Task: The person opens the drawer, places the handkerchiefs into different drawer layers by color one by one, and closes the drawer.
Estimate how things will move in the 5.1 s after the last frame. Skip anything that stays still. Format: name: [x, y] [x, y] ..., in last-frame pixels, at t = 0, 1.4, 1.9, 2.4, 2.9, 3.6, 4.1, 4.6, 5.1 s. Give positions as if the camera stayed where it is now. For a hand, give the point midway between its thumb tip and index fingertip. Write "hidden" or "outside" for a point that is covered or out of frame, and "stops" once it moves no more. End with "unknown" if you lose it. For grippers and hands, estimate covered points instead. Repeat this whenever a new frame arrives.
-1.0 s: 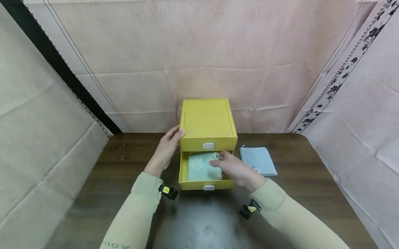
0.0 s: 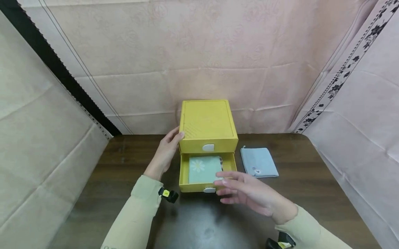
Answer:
yellow drawer with white handle: [208, 184] [209, 184] [209, 184] [209, 183] [208, 182] [208, 170] [208, 159] stops
right hand: [219, 180] [204, 192] [203, 193] [203, 192] [202, 190] [203, 176] [203, 161] stops

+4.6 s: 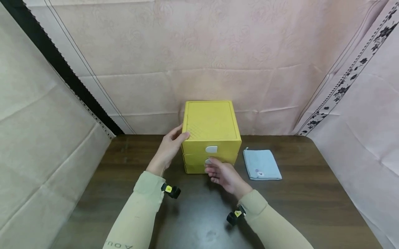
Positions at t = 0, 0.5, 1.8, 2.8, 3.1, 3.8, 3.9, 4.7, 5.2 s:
right hand: [205, 162] [204, 161] [205, 172] [206, 171] [206, 172] [206, 172] [206, 172] [205, 175] [206, 182]

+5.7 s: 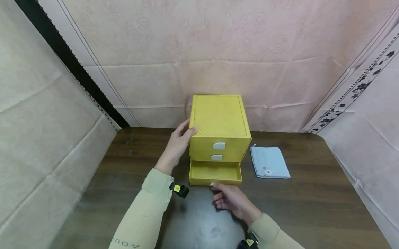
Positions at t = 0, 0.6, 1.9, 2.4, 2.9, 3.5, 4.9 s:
yellow drawer with white handle: [216, 175] [216, 183] [216, 189] stops
right hand: [212, 187] [212, 200] [238, 177] [268, 157] [273, 159] stops

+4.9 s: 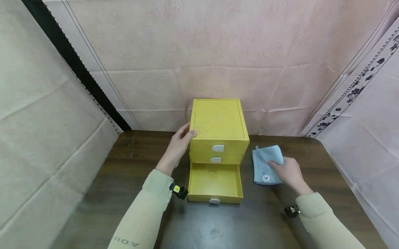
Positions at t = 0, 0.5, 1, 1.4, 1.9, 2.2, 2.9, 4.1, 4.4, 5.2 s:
light blue handkerchief: [268, 165] [269, 168] [252, 176] [225, 178] [211, 173] [209, 173] stops
right hand: [270, 162] [270, 163] [252, 171] [225, 174] [212, 168] [211, 169] [213, 169] [220, 170] [222, 171] [214, 189]

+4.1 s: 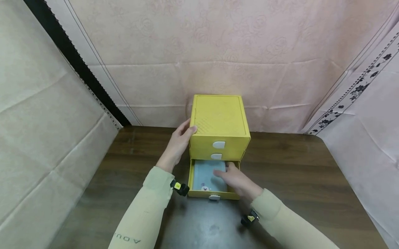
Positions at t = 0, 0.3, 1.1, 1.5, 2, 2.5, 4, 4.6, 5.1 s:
yellow drawer with white handle: [214, 192] [214, 192] [214, 192] [214, 192] [214, 192] [215, 192] [216, 173] [213, 161] hidden
right hand: [220, 167] [223, 168] [214, 187] [209, 202] [209, 206] [211, 200] [212, 181] [213, 168] unknown

